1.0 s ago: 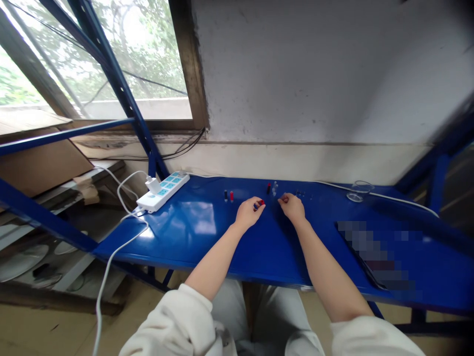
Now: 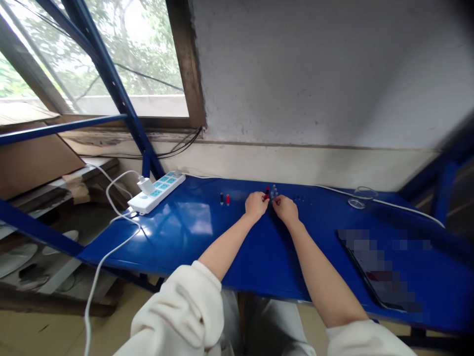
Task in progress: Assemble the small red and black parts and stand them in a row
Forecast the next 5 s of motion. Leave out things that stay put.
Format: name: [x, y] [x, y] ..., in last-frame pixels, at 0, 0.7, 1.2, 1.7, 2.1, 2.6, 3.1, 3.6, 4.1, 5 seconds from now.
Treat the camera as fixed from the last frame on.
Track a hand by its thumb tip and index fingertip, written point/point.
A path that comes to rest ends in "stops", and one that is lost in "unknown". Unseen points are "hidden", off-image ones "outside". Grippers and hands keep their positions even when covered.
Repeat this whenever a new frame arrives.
red connector: [228, 200] [228, 200] [228, 200] [240, 201] [252, 203] [252, 201] [247, 200] [241, 198] [248, 207] [267, 200]
clear plastic sleeve: hidden hidden hidden hidden hidden [258, 201] [257, 201] [262, 206] [276, 206] [274, 201]
left hand: [269, 200]/[269, 200] [268, 201]/[266, 201] [248, 207]/[243, 193] [233, 202]/[230, 197] [251, 203]/[253, 201] [251, 199]/[253, 200] [252, 201]/[250, 199] [248, 198]/[245, 199] [253, 208]/[252, 207] [268, 204]/[267, 203]
right hand: [275, 201]/[275, 202] [274, 202]/[275, 202] [275, 206]/[277, 206] [264, 209]/[267, 214] [262, 199]/[261, 210] [260, 199]/[260, 205] [258, 203]/[255, 199] [267, 212]/[267, 210] [274, 208]/[276, 208] [275, 207]/[276, 207]

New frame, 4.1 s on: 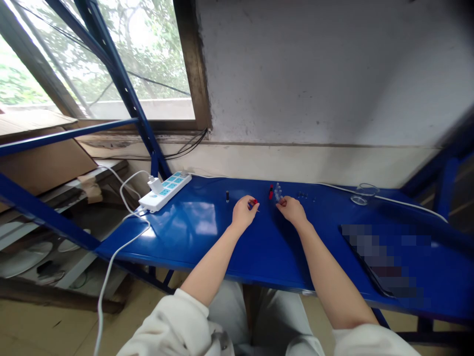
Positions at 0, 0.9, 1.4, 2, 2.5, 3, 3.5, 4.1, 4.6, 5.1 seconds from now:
red connector: [253, 203] [271, 197] stops
black connector: [227, 197] [227, 197] [227, 197] [227, 195] [249, 195] [253, 197] [252, 197] [251, 196] [247, 195] [263, 204]
clear plastic sleeve: hidden hidden hidden hidden hidden hidden hidden [256, 198] [259, 201] [283, 207]
left hand: [257, 204]/[257, 203] [272, 201]/[271, 200] [271, 203]/[266, 199] [228, 195]/[225, 188] [253, 198]/[252, 196] [254, 196]/[254, 195] [251, 194]/[252, 194] [248, 192]/[248, 194] [253, 195]/[252, 195] [270, 206]/[267, 205]
right hand: [278, 205]/[279, 205] [279, 204]/[280, 204] [279, 205]/[280, 205] [265, 208]/[271, 215] [261, 198]/[260, 206] [260, 197]/[259, 207] [259, 198]/[258, 204] [259, 198]/[256, 199] [263, 206]/[262, 206] [284, 209]/[285, 209]

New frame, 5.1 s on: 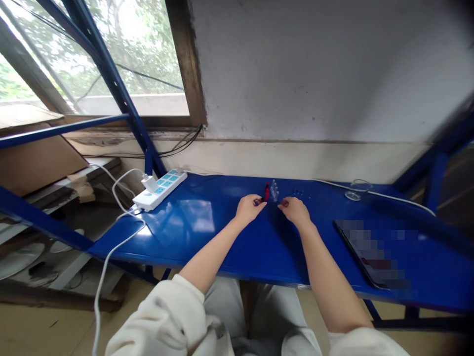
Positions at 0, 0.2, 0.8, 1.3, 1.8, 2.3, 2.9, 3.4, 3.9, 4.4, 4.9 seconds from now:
black connector: [258, 202] [264, 199] [264, 201] [264, 199] [247, 196] [249, 198] [252, 196] [253, 199] [251, 199] [251, 197] [224, 189]
clear plastic sleeve: [279, 204] [277, 202] [273, 203] [274, 203] [266, 200] [264, 198] [264, 200] [263, 200] [260, 200] hidden hidden
left hand: [266, 203]/[263, 203] [270, 201]/[267, 202] [267, 204]/[264, 200] [265, 202]/[263, 200] [253, 195]/[251, 194] [253, 197]/[253, 196] [254, 198]/[257, 192] [258, 200]/[260, 194] [256, 197]/[256, 197] [258, 200]/[256, 203] [231, 192]/[228, 193]
right hand: [280, 206]/[281, 206] [278, 205]/[280, 207] [274, 207]/[277, 206] [275, 206]/[277, 207] [266, 203]/[267, 203] [266, 206]/[267, 207] [266, 207]/[267, 207] [265, 204]/[265, 204] [263, 204]/[263, 205] [260, 204]/[261, 205] [263, 201]/[263, 198]

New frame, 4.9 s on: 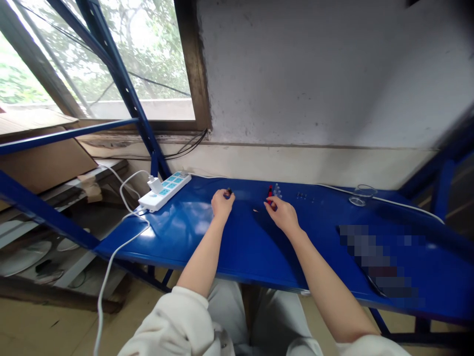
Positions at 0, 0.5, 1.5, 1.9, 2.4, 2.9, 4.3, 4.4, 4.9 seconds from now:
red connector: [270, 198] [270, 198] [270, 198] [270, 198] [269, 198] [268, 197] [261, 196] [254, 187] [232, 196]
left hand: [234, 194]/[232, 196] [226, 200]/[225, 200] [260, 203]/[259, 190] [270, 207]/[273, 193] [266, 199]/[269, 197] [265, 199]/[269, 196] [262, 194]/[260, 192] [254, 185]/[253, 184] [232, 192]/[233, 192]
right hand: [266, 204]/[266, 201] [280, 198]/[280, 197] [280, 207]/[284, 204] [278, 207]/[281, 205] [278, 205]/[279, 205] [274, 207]/[274, 208] [267, 206]/[265, 205] stops

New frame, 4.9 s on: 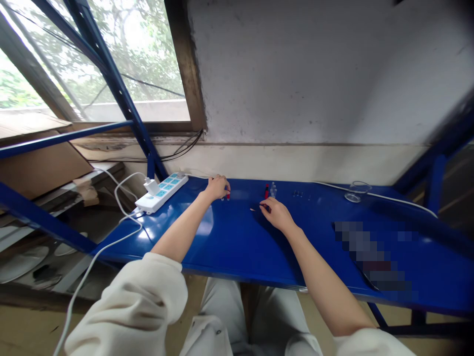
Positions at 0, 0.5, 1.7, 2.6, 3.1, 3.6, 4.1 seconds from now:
red connector: [267, 194] [267, 194] [267, 194] [264, 194] [252, 199] stops
clear plastic sleeve: [272, 193] [272, 193] [272, 193] [272, 193] [272, 193] [265, 194] [263, 197]
left hand: [228, 192]/[229, 192] [226, 193]/[226, 192] [239, 188]/[241, 184] [262, 194]/[263, 193] [252, 199]/[251, 199] [249, 198]/[248, 197] [248, 197]/[247, 196]
right hand: [263, 206]/[259, 205] [263, 207]/[259, 206] [275, 205]/[275, 202] [268, 206]/[271, 199] [267, 204]/[270, 198] [265, 204]/[263, 202] [271, 195]/[270, 196]

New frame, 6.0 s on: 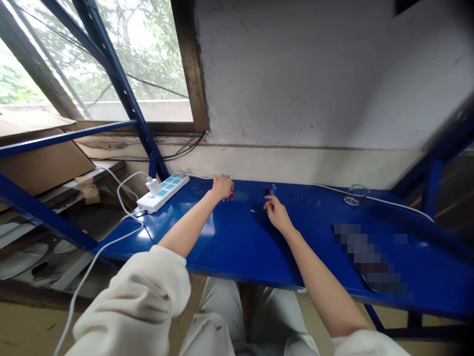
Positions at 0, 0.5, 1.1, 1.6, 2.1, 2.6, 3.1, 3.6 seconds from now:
black connector: [267, 192] [267, 192] [267, 192] [266, 193] [254, 196] [249, 198] [250, 198] [254, 199]
clear plastic sleeve: [273, 192] [273, 192] [273, 192] [273, 192] [273, 192] [267, 195] stops
left hand: [231, 192]/[232, 193] [231, 192]/[232, 192] [260, 200]/[265, 186] [266, 196]/[268, 191] [255, 197]/[255, 196] [249, 199]/[247, 198] stops
right hand: [268, 204]/[264, 198] [269, 204]/[264, 198] [275, 206]/[274, 201] [272, 206]/[273, 199] [266, 202]/[269, 196] [268, 202]/[266, 199] [272, 196]/[272, 197] [273, 196]/[273, 197]

